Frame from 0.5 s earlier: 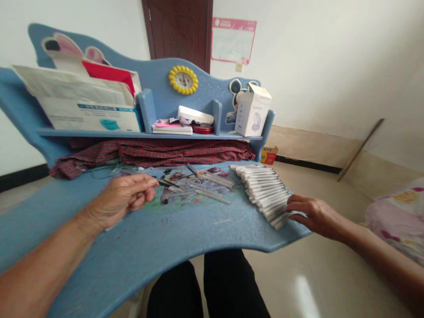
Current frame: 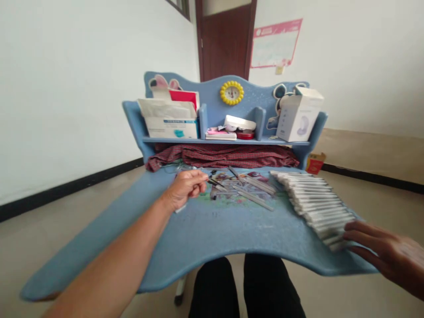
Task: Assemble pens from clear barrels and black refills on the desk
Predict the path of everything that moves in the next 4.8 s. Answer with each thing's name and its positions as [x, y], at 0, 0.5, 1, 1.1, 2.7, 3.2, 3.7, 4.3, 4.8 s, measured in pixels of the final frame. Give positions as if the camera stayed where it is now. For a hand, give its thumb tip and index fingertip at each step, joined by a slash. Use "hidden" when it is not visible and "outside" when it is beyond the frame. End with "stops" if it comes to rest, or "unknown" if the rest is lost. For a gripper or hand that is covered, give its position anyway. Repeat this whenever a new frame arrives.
clear pen barrel: [256, 201] [256, 201] [246, 199] [246, 198] [177, 171] [173, 172] [178, 175] [179, 176] [183, 177]
black pen refill: hidden hidden hidden hidden hidden [214, 189] [208, 191] [209, 191] [202, 185]
left hand: [207, 178]/[205, 182] [202, 176]/[198, 180] [194, 174]/[191, 180] [194, 175]/[191, 181] [186, 170]/[184, 176] [181, 169]/[180, 175] [184, 170]/[182, 177] [186, 172]/[184, 179] [192, 173]/[190, 179]

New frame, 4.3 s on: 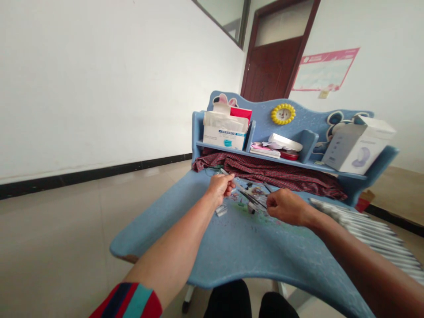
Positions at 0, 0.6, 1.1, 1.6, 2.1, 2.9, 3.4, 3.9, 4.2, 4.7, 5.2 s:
clear pen barrel: [229, 178] [233, 180] [229, 169] [235, 172] [230, 169] [238, 175] [237, 175] [238, 176] [241, 177] stops
black pen refill: [256, 199] [251, 191] [247, 174] [241, 174] hidden hidden hidden hidden hidden hidden hidden
small pen tip: hidden hidden hidden hidden hidden hidden [256, 205] [258, 198] [262, 189] stops
left hand: [235, 176]/[233, 181] [242, 178]/[239, 183] [229, 167]/[231, 171] [235, 168]/[236, 173] [227, 166]/[230, 169] [237, 170]/[239, 177] [237, 171]/[239, 178] [238, 172]/[240, 178] [239, 173]/[242, 179] [242, 175]/[244, 180] [242, 175]/[244, 180]
right hand: [273, 209]/[271, 214] [266, 201]/[264, 206] [258, 172]/[263, 182] [252, 167]/[254, 183] [244, 187]/[249, 189] [257, 200]/[262, 196] [257, 206]/[256, 204] [257, 202]/[258, 201] [263, 194]/[263, 191] stops

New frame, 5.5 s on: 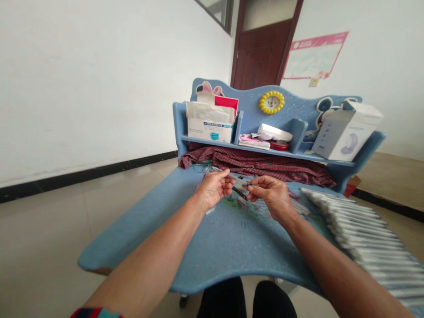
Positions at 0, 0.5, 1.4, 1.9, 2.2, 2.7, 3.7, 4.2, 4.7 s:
right hand: [248, 188]/[251, 185] [247, 186]/[250, 186] [249, 185]/[251, 196] [250, 184]/[252, 195] [246, 190]/[247, 193] [254, 199]/[253, 202] [250, 195]/[247, 194] stops

